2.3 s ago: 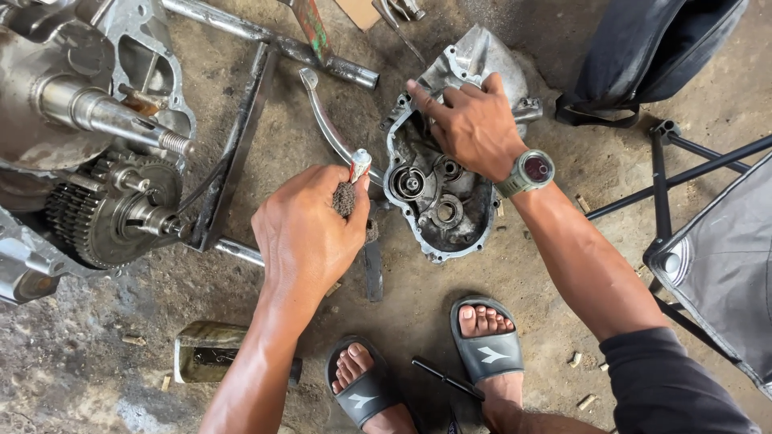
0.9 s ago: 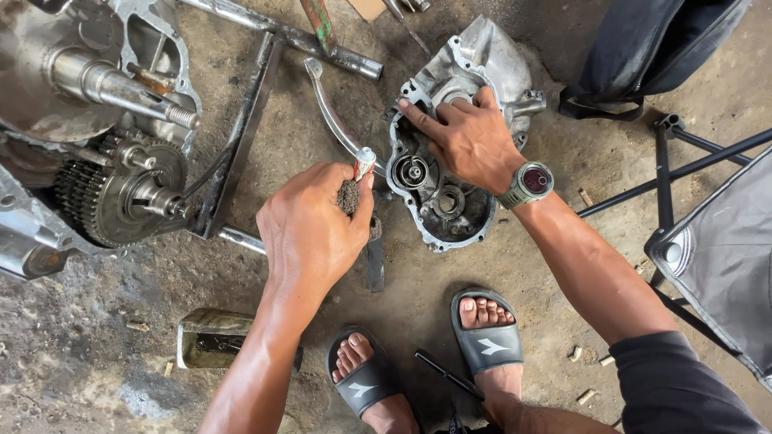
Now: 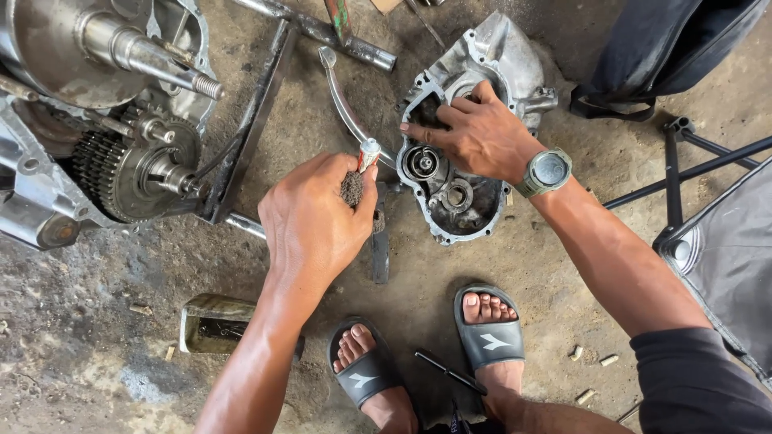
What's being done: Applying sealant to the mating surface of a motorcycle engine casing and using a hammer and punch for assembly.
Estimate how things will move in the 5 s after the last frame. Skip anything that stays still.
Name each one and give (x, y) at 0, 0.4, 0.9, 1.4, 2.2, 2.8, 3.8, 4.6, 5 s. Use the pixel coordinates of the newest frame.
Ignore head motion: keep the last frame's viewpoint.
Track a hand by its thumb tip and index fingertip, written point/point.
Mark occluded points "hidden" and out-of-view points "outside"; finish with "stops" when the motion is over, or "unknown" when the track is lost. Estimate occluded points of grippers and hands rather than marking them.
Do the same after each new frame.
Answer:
small sealant tube: (367, 157) (364, 160) (363, 163) (390, 226) (434, 296) (407, 285) (406, 280) (397, 271) (398, 273)
dirty brown rag: (351, 188) (349, 191) (348, 193) (375, 250) (387, 280) (395, 300) (393, 295) (383, 289) (385, 289)
left hand: (369, 175)/(355, 175) (368, 176)/(353, 178) (365, 175)/(353, 180) (391, 241)/(382, 238) (422, 308)/(410, 311) (401, 297)/(387, 300) (400, 291)/(389, 295) (391, 287)/(385, 285) (394, 288)/(388, 284)
right hand: (445, 146)/(410, 130) (446, 143)/(409, 135) (456, 137)/(420, 123) (462, 225)/(434, 201) (454, 298)/(442, 252) (458, 205)/(423, 188) (465, 207)/(417, 195) (476, 218)/(432, 210) (480, 226)/(431, 219)

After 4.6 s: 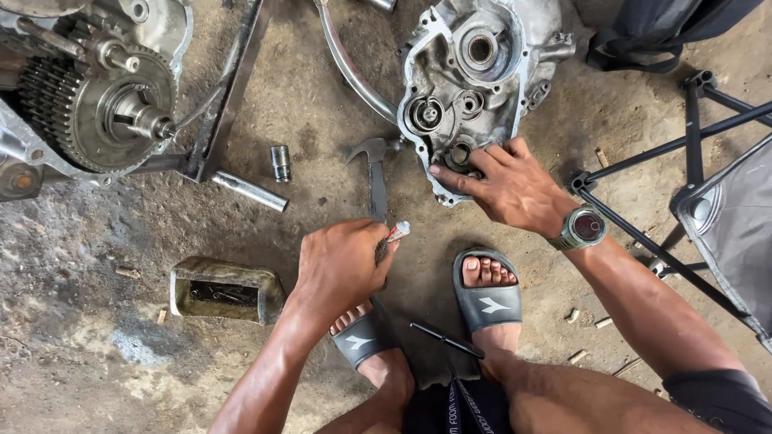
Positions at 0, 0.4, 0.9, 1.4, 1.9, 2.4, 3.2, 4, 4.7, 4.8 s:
small sealant tube: (396, 233) (397, 234) (396, 231) (395, 233) (401, 233) (415, 241) (425, 239) (408, 228) stops
dirty brown rag: (381, 251) (382, 251) (381, 249) (379, 251) (385, 251) (400, 257) (409, 255) (395, 245) stops
left hand: (389, 248)/(383, 247) (392, 250)/(386, 246) (393, 249)/(385, 244) (390, 248)/(381, 246) (396, 249)/(389, 247) (409, 254)/(400, 253) (419, 255)/(406, 255) (403, 240)/(396, 241) stops
right hand: (480, 178)/(434, 169) (483, 186)/(432, 179) (479, 188)/(432, 175) (488, 205)/(456, 194) (473, 226)/(443, 207) (474, 258)/(446, 230) (471, 254)/(441, 234) (467, 239)/(448, 202) (466, 247)/(453, 211) (468, 253)/(457, 217)

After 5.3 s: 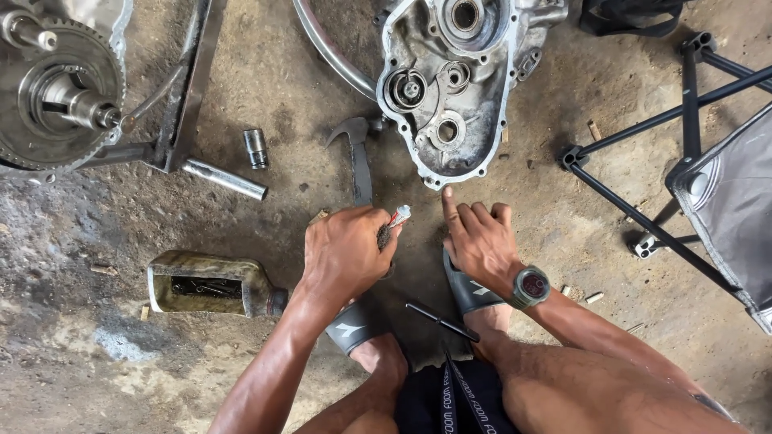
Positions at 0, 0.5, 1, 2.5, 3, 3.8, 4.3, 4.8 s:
small sealant tube: (397, 217) (405, 219) (421, 228) (452, 229) (450, 235) (448, 237) (446, 228) (446, 228)
dirty brown rag: (382, 236) (389, 238) (404, 245) hidden hidden hidden hidden hidden
left hand: (394, 234)/(386, 228) (402, 237)/(395, 228) (415, 242)/(409, 237) (440, 237)/(435, 244) (437, 246)/(432, 249) (439, 253)/(432, 252) (439, 241)/(430, 246) (426, 246)/(422, 246)
right hand: (452, 231)/(447, 188) (494, 222)/(485, 195) (493, 227)/(488, 190) (466, 219)/(467, 191) (464, 234)/(470, 202) (463, 232)/(470, 203) (456, 224)/(468, 202) (469, 218)/(477, 192)

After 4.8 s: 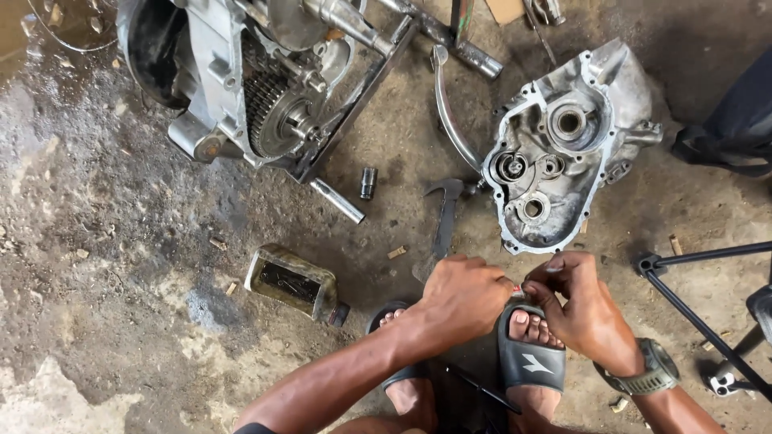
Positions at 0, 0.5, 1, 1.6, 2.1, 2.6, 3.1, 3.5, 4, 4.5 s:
small sealant tube: (516, 289) (521, 288) (515, 281) (508, 280) (510, 273) (512, 271) (517, 239) (695, 15) (677, 50) (677, 50)
dirty brown rag: hidden hidden hidden (494, 292) (492, 281) (478, 250) (461, 214) (474, 191) (460, 167) (453, 200)
left hand: (495, 299)/(490, 299) (515, 293)/(494, 298) (519, 290)/(497, 294) (500, 296)/(490, 287) (514, 283)/(510, 263) (502, 268)/(504, 272) (541, 235)/(534, 232) (480, 161)/(464, 142) (404, 139)/(440, 131) (427, 160)/(449, 164)
right hand: (539, 287)/(553, 265) (536, 290)/(554, 271) (535, 285)/(552, 256) (523, 272)/(547, 250) (537, 268)/(553, 249) (530, 268)/(539, 252) (555, 236)/(560, 218) (727, 35)/(753, 32) (633, 105)/(631, 38) (457, 236)/(428, 217)

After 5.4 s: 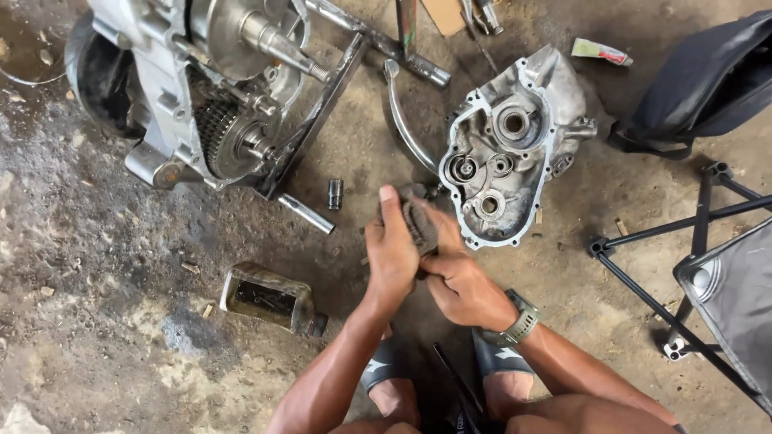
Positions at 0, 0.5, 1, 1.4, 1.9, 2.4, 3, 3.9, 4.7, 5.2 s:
dirty brown rag: (416, 227) (428, 249) (560, 242) (611, 196) (626, 202) stops
aluminium engine casing half with kick-start lever: (508, 153) (508, 153) (508, 153) (508, 153) (510, 152) (505, 157) (543, 161) (624, 211) (629, 235) (604, 201)
left hand: (391, 185)/(423, 217) (409, 198)/(429, 232) (468, 228)/(502, 232) (404, 155)/(428, 162) (432, 106)/(437, 127) (437, 120)/(436, 145) (447, 135)/(459, 161) (442, 180)/(436, 145) (413, 188)/(408, 166) (431, 169)/(434, 164)
right hand: (433, 267)/(415, 281) (460, 293)/(422, 294) (583, 246)/(590, 235) (620, 208)/(631, 190) (576, 150)/(572, 161) (566, 153)/(568, 160) (624, 135)/(626, 132) (707, 323)/outside outside/(759, 396) (709, 249)/(726, 226)

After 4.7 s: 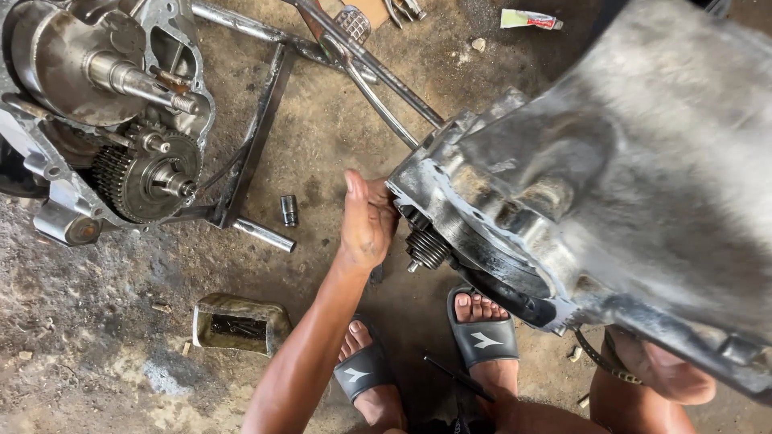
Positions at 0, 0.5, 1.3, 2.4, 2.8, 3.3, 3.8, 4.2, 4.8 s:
aluminium engine casing half with kick-start lever: (573, 205) (531, 178) (475, 174) (475, 164) stops
claw hammer: (376, 272) (376, 272) (376, 272) (363, 252) (454, 244) (474, 232) (492, 234) (482, 228) (495, 224)
left hand: (357, 194)/(352, 171) (356, 174)/(375, 165) (373, 127)/(393, 158) (375, 265)/(364, 253) (399, 238)/(405, 231) (397, 171)/(400, 179) (393, 171)/(398, 178) (395, 172)/(398, 179) (390, 168)/(388, 175)
right hand: (750, 360)/(726, 348) (641, 210)/(655, 183) (542, 159)/(539, 155) (484, 246)/(477, 233) (470, 286)/(474, 247) (493, 259)/(508, 242) (498, 261)/(515, 251) (489, 260)/(505, 243) (498, 258)/(520, 248)

